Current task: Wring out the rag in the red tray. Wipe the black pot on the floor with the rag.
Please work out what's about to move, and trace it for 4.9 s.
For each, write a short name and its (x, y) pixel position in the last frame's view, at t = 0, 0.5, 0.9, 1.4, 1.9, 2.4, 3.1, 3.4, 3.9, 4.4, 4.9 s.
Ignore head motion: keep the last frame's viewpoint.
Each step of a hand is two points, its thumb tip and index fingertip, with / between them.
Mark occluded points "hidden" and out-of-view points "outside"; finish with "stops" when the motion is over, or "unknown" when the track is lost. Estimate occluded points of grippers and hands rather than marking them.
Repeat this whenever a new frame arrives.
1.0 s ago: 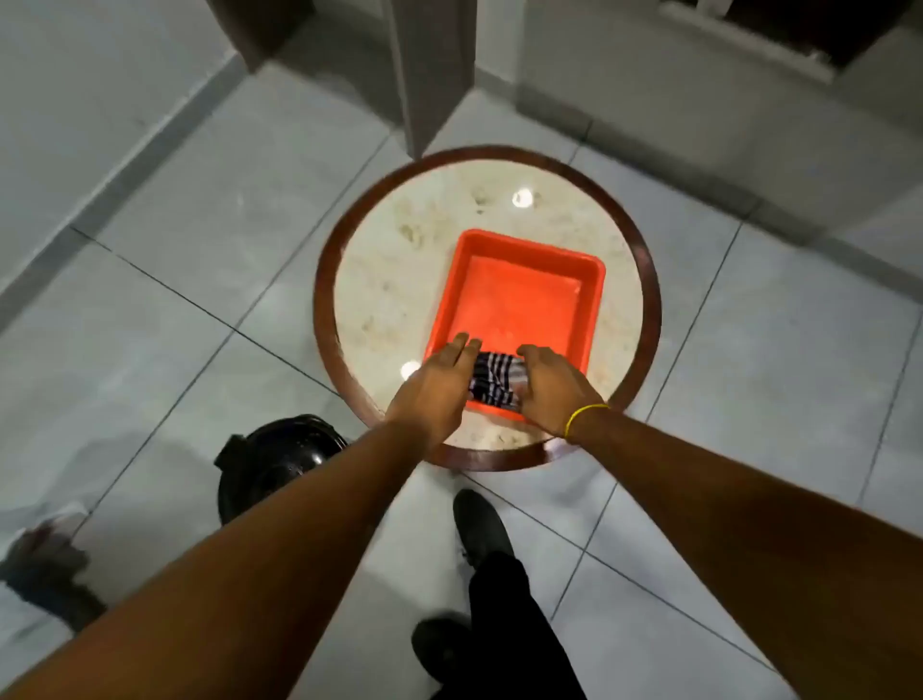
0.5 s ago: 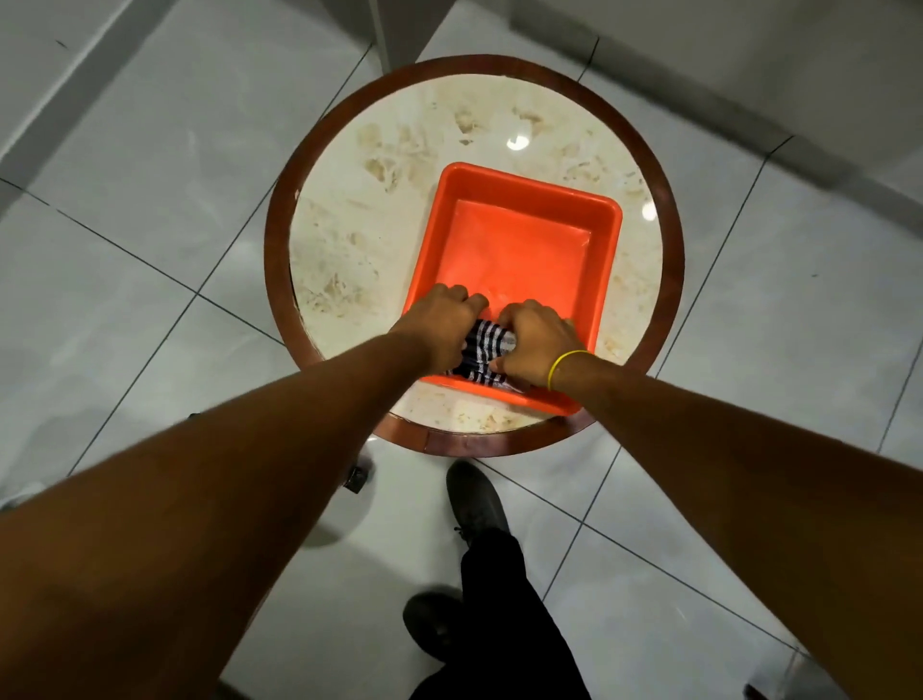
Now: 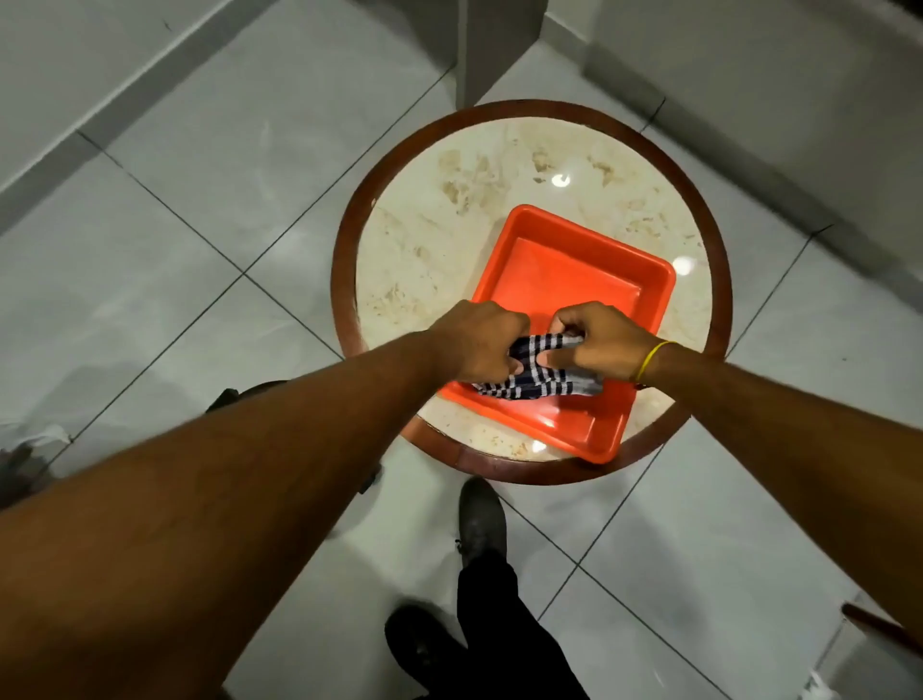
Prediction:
black and white checkered rag: (539, 368) (367, 325) (222, 400) (232, 431) (277, 423) (308, 491) (215, 512) (215, 457) (265, 450) (263, 499) (233, 457)
left hand: (516, 363)/(514, 343) (346, 339)/(337, 307) (209, 414)/(202, 390) (220, 453)/(220, 406) (215, 462)/(219, 406) (210, 458)/(222, 405) (218, 429)/(225, 412) (216, 411)/(212, 440) (220, 424)/(225, 411) (223, 425)/(225, 411) (214, 413)/(226, 429)
right hand: (548, 359)/(558, 353) (383, 340)/(363, 318) (249, 399)/(228, 390) (260, 416)/(240, 404) (308, 430)/(278, 407) (351, 515)/(312, 476) (228, 527)/(207, 510) (232, 473)/(202, 452) (299, 465)/(263, 436) (296, 513)/(256, 486) (260, 463)/(222, 445)

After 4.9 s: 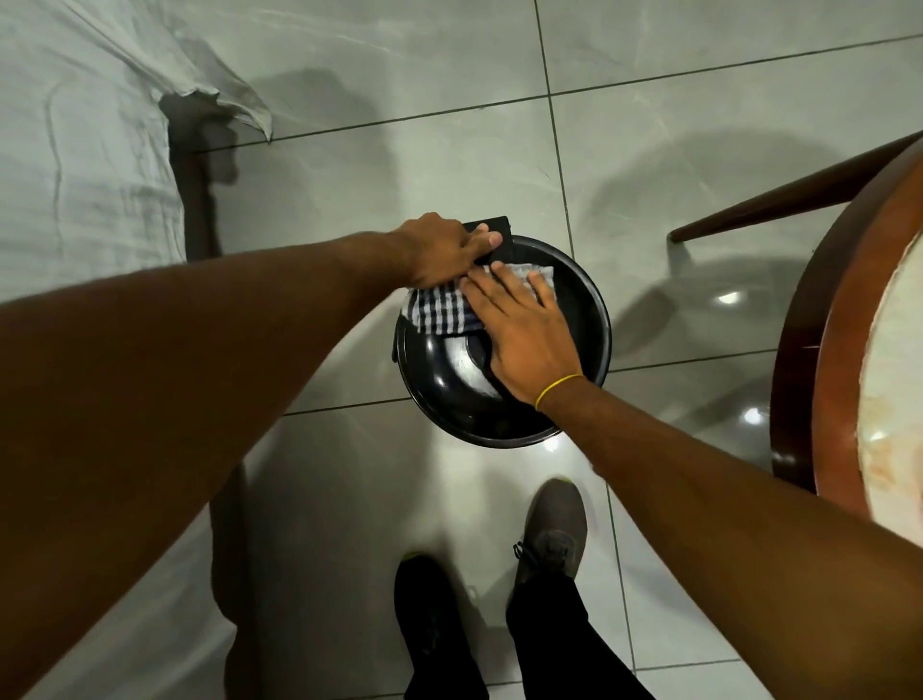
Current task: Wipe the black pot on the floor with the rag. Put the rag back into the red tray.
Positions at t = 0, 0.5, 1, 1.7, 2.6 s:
black and white checkered rag: (469, 299) (547, 332) (475, 392) (597, 438) outside
left hand: (499, 233)/(471, 258) (493, 242)/(482, 228) (498, 250)/(485, 232) (587, 261)/(568, 212) outside
right hand: (489, 330)/(469, 275) (556, 383)/(572, 319) (470, 454)/(494, 389) (610, 462)/(595, 422) outside

